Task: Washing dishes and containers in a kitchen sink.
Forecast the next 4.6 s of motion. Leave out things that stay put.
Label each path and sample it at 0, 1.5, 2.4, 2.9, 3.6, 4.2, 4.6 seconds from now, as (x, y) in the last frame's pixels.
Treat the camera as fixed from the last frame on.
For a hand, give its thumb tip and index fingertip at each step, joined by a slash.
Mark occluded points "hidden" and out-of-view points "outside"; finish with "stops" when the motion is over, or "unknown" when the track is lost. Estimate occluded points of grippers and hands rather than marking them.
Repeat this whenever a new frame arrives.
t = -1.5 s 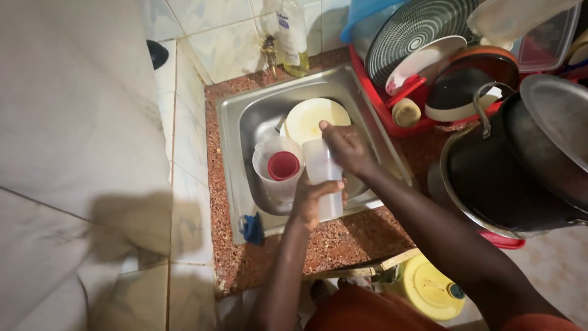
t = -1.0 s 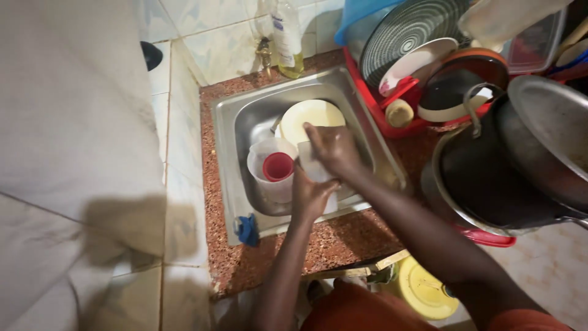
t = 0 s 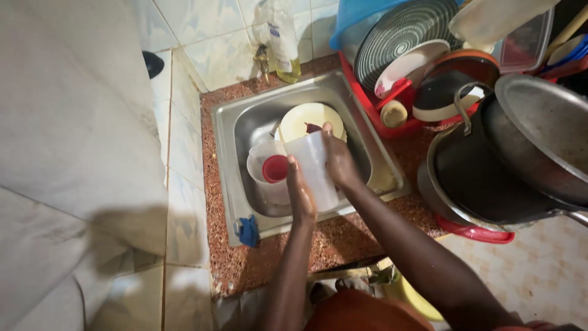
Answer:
tall translucent plastic cup: (312, 169) (314, 174) (313, 179) (330, 194) (319, 193) (315, 189) (312, 182)
dark red dishcloth: (314, 129) hidden (315, 140) hidden hidden hidden (327, 186)
left hand: (289, 161)/(292, 151) (344, 184)/(307, 156) (337, 194)/(308, 160) (340, 228)/(336, 183) (285, 153)/(286, 157) (279, 146)/(284, 151) (270, 148)/(278, 148)
right hand: (329, 128)/(317, 149) (333, 171)/(319, 171) (322, 153)/(318, 139) (357, 238)/(336, 202) (343, 222)/(328, 201) (315, 230)/(303, 188) (322, 220)/(303, 186)

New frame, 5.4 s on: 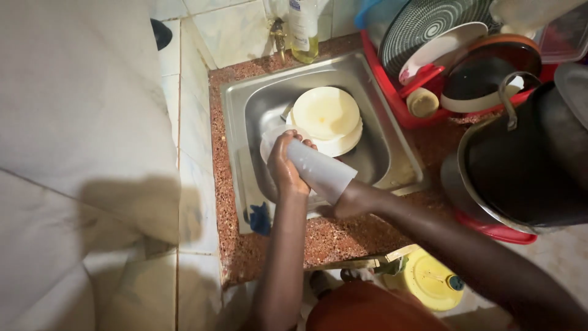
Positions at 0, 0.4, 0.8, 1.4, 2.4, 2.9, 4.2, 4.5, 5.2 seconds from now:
tall translucent plastic cup: (320, 171) (311, 164) (304, 166) (346, 191) (339, 195) (316, 167) (320, 161) (336, 178) (302, 157)
dark red dishcloth: (338, 183) (338, 186) (322, 185) (360, 178) (345, 174) (322, 174) (329, 145) (345, 133) (333, 164)
left hand: (289, 133)/(294, 134) (274, 132)/(280, 130) (270, 136)/(271, 133) (354, 209)/(358, 183) (343, 204)/(353, 185) (298, 168)/(316, 158) (311, 165)/(329, 152) (311, 163)/(324, 152) (305, 150)/(278, 150)
right hand: (321, 210)/(306, 165) (320, 202)/(317, 176) (325, 203)/(313, 176) (360, 157)/(352, 166) (354, 153)/(351, 164) (328, 208)/(323, 176) (333, 170)/(341, 132) (364, 146)/(344, 146) (348, 184)/(341, 158)

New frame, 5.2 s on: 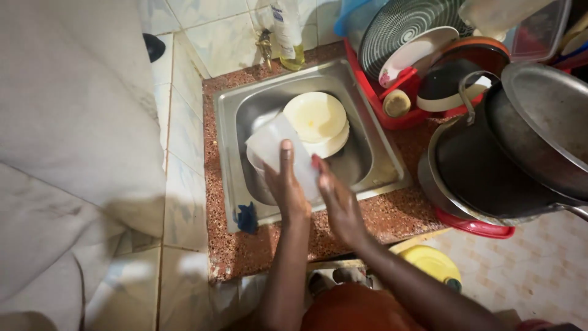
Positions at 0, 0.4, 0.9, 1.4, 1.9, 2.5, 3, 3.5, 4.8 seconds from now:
tall translucent plastic cup: (285, 156) (317, 180) (289, 161) (262, 92) (256, 86) (272, 86) (275, 85) (278, 85) (268, 89)
dark red dishcloth: (316, 163) (338, 218) (344, 190) (355, 180) (367, 169) stops
brass tap handle: (265, 43) (265, 43) (265, 43) (265, 43) (265, 43) (258, 22) (262, 28) (263, 29) (265, 32)
left hand: (287, 149)/(264, 151) (343, 195)/(307, 163) (321, 176)/(280, 147) (274, 91)/(263, 83) (269, 89)/(260, 84) (283, 92)/(270, 82) (285, 96)/(272, 80) (285, 97)/(275, 78) (282, 94)/(264, 94)
right hand: (327, 179)/(322, 156) (342, 192)/(330, 196) (359, 184)/(344, 188) (361, 195)/(355, 176) (278, 38)/(263, 24) (261, 26)/(257, 35) (275, 30)/(261, 34) (272, 42)/(259, 40) (266, 70)/(264, 69)

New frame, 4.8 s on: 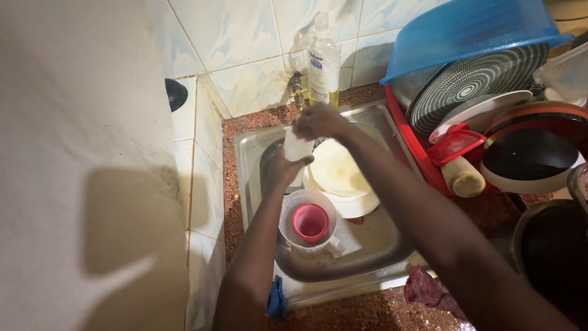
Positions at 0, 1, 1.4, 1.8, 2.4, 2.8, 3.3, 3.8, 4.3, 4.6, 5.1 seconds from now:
tall translucent plastic cup: (297, 150) (305, 144) (309, 146) (311, 146) (308, 146) (307, 148) (309, 159) (305, 153) (315, 141) (316, 147) (318, 152)
left hand: (313, 159)/(290, 153) (316, 154)/(300, 139) (319, 160)/(307, 138) (321, 162)/(314, 140) (317, 165)/(309, 139) (315, 165)/(309, 141) (295, 170)/(301, 141) (316, 168)/(307, 151) (296, 139)/(285, 133) (313, 133)/(301, 133) (320, 136)/(299, 125)
right hand: (297, 134)/(294, 131) (314, 99)/(300, 99) (322, 104)/(297, 94) (323, 102)/(295, 98) (317, 99)/(296, 95) (306, 99)/(293, 93) (326, 147)/(315, 150) (318, 124)/(321, 124) (334, 128)/(326, 138) (328, 140)/(346, 150) (300, 107)/(292, 100)

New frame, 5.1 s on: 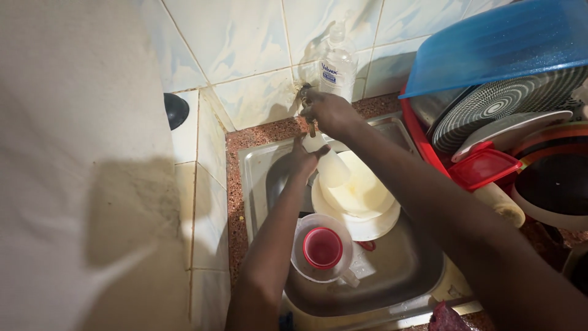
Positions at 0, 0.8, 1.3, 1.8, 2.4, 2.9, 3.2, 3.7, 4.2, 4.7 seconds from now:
tall translucent plastic cup: (327, 163) (328, 159) (312, 154) (317, 150) (316, 156) (323, 149) (319, 148) (314, 158) (311, 157) (319, 166)
left hand: (329, 147)/(306, 133) (319, 145)/(304, 135) (290, 156)/(297, 163) (301, 166)/(294, 152) (292, 165)/(284, 155) (292, 155)/(289, 154) (295, 160)/(294, 160) (283, 155)/(283, 158) (299, 123)/(299, 128) (303, 111)/(301, 108)
right hand: (312, 119)/(302, 111) (338, 184)/(339, 173) (317, 148)/(315, 155) (308, 153)/(324, 137) (309, 150)/(320, 142) (342, 141)/(325, 145) (319, 142)/(329, 143) (301, 160)/(314, 144) (299, 159)/(328, 144) (325, 149)/(311, 171)

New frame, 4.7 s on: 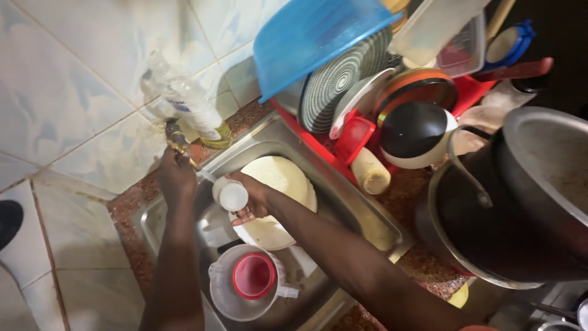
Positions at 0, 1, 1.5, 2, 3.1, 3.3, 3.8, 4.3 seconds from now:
tall translucent plastic cup: (231, 194) (310, 207) outside outside outside outside outside outside
brass tap handle: (178, 144) (192, 134) (195, 143) (197, 151) stops
left hand: (185, 152)/(183, 148) (199, 145)/(202, 136) (291, 177)/(279, 144) (444, 208)/(434, 168) outside/(578, 123) outside outside (516, 28)/outside
right hand: (228, 175)/(225, 202) (321, 241)/(334, 170) outside outside outside outside outside outside

